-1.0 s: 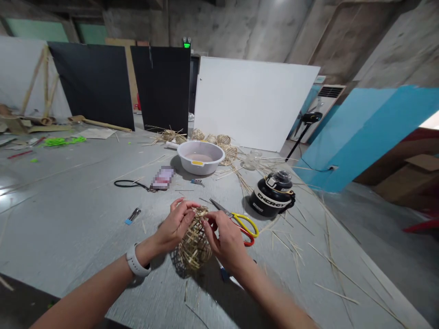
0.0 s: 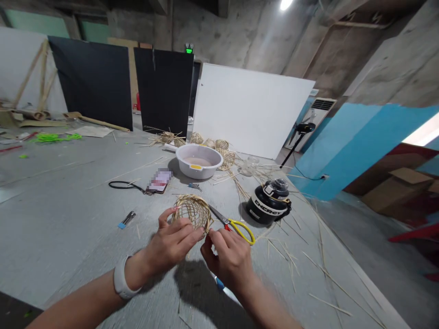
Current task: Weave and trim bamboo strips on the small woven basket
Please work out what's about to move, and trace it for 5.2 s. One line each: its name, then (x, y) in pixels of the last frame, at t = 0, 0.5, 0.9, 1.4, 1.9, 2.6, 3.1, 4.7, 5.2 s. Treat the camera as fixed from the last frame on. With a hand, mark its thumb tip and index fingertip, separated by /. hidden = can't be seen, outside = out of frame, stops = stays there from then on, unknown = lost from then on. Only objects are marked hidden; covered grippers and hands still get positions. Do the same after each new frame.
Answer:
small woven bamboo basket: (192, 216) (182, 214) (180, 212) (189, 218) (196, 235) (199, 236) (201, 232) stops
left hand: (194, 234)/(205, 233) (194, 238)/(202, 237) (193, 237)/(200, 236) (191, 242)/(202, 243) (197, 232)/(193, 218) (190, 211)/(188, 213) (190, 213)/(191, 218) unknown
right hand: (208, 235)/(208, 246) (206, 235)/(200, 231) (203, 228)/(202, 234) (206, 230)/(208, 239) (211, 220)/(210, 234) (190, 241)/(202, 214) (194, 237)/(209, 213) (195, 239)/(205, 210) (197, 235)/(205, 210)

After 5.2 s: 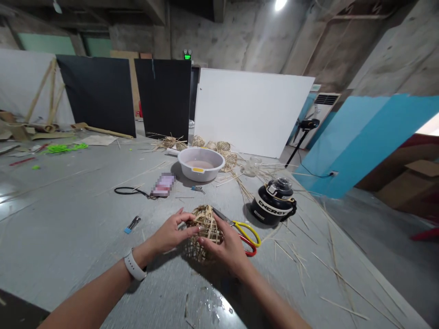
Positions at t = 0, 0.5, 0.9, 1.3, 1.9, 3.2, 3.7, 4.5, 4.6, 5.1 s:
small woven bamboo basket: (204, 232) (204, 243) (207, 241) (206, 238) (210, 288) (186, 277) (190, 273) (196, 241) (197, 236) (188, 228)
left hand: (200, 224)/(201, 227) (195, 222)/(199, 225) (199, 239)/(203, 239) (200, 250)/(207, 249) (200, 254)/(200, 261) (188, 246)/(186, 244) (204, 238)/(197, 242) (200, 256)/(198, 202) (200, 252)/(197, 201) (194, 216)/(179, 203)
right hand: (201, 238)/(208, 213) (218, 224)/(216, 229) (210, 231)/(207, 228) (211, 238)/(209, 243) (213, 222)/(208, 232) (200, 237)/(203, 243) (203, 229)/(204, 237) (218, 217)/(216, 221) (222, 216)/(219, 217) (243, 238)/(243, 231)

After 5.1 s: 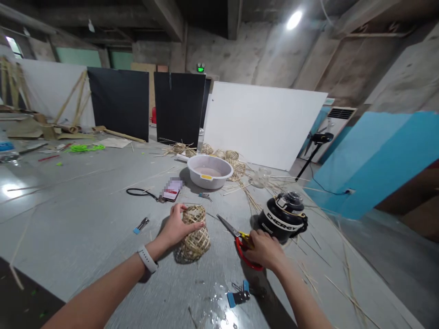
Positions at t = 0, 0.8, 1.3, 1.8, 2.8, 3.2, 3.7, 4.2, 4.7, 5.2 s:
small woven bamboo basket: (194, 234) (197, 233) (200, 242) (200, 247) (171, 261) (171, 262) (202, 251) (217, 241) (218, 248) (216, 252)
red and yellow handled scissors: (239, 239) (228, 234) (227, 236) (227, 241) (226, 248) (225, 250) (238, 231) (243, 239) stops
left hand: (201, 222)/(186, 208) (199, 214)/(197, 211) (203, 222)/(201, 217) (205, 226)/(203, 223) (183, 243)/(186, 233) (183, 246)/(186, 235) (193, 244)/(195, 236) (209, 256)/(209, 218) (224, 268)/(215, 220) (221, 281)/(219, 229)
right hand: (249, 251)/(249, 244) (225, 243)/(235, 240) (225, 240)/(233, 239) (222, 244)/(232, 242) (220, 260)/(229, 250) (218, 262)/(235, 259) (242, 235)/(245, 235) (226, 229)/(222, 210) (227, 243)/(226, 217) (229, 242)/(219, 225)

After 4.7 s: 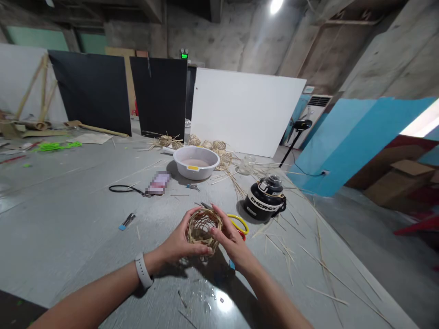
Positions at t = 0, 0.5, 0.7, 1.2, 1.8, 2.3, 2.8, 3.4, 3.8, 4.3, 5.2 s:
small woven bamboo basket: (204, 234) (201, 238) (201, 238) (197, 237) (193, 235) (188, 240) (183, 229) (187, 228) (187, 230) (188, 229) (191, 225)
left hand: (208, 251)/(201, 209) (207, 263)/(204, 216) (209, 260)/(202, 217) (199, 266)/(198, 205) (183, 204)/(190, 204) (186, 213)/(180, 221) (179, 201)/(174, 212) (184, 206)/(178, 216) (185, 207)/(178, 217) (186, 208)/(177, 218) (186, 214)/(182, 218)
right hand: (211, 228)/(211, 205) (213, 227)/(204, 213) (218, 221)/(206, 208) (209, 244)/(204, 213) (194, 246)/(203, 207) (194, 248)/(196, 214) (195, 244)/(205, 223) (198, 240)/(202, 230) (196, 244)/(202, 231) (195, 246)/(200, 232) (201, 248)/(204, 231)

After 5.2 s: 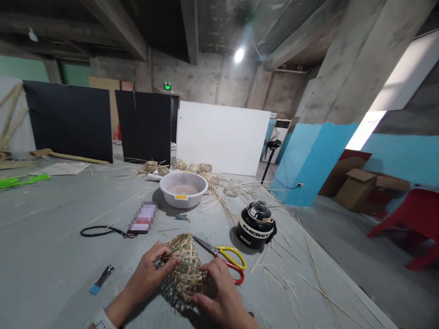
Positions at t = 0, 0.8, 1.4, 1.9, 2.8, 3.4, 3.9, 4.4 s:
small woven bamboo basket: (182, 271) (185, 274) (195, 259) (195, 259) (182, 275) (180, 273) (172, 286) hidden
left hand: (176, 258)/(172, 264) (173, 258)/(168, 243) (189, 287)/(191, 261) (189, 284)/(190, 267) (181, 287)/(169, 229) (174, 270)/(174, 249) (170, 251)/(155, 266) unknown
right hand: (195, 300)/(198, 275) (189, 312)/(197, 279) (201, 288)/(203, 265) (201, 289)/(203, 270) (196, 304)/(195, 289) (197, 301)/(195, 281) (206, 268)/(203, 269) (195, 211)/(206, 203)

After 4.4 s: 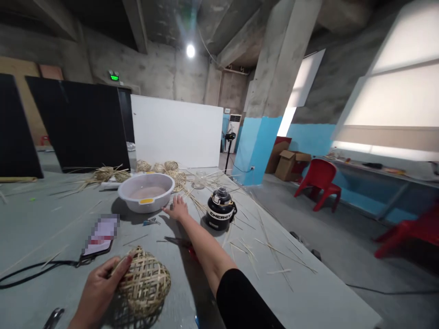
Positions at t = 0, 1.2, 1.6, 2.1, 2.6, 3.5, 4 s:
small woven bamboo basket: hidden (141, 288) (156, 317) (159, 328) (160, 305) (156, 270) (157, 274)
long thin bamboo strip: hidden hidden (166, 216) (165, 211) (170, 224) (195, 204) (196, 200)

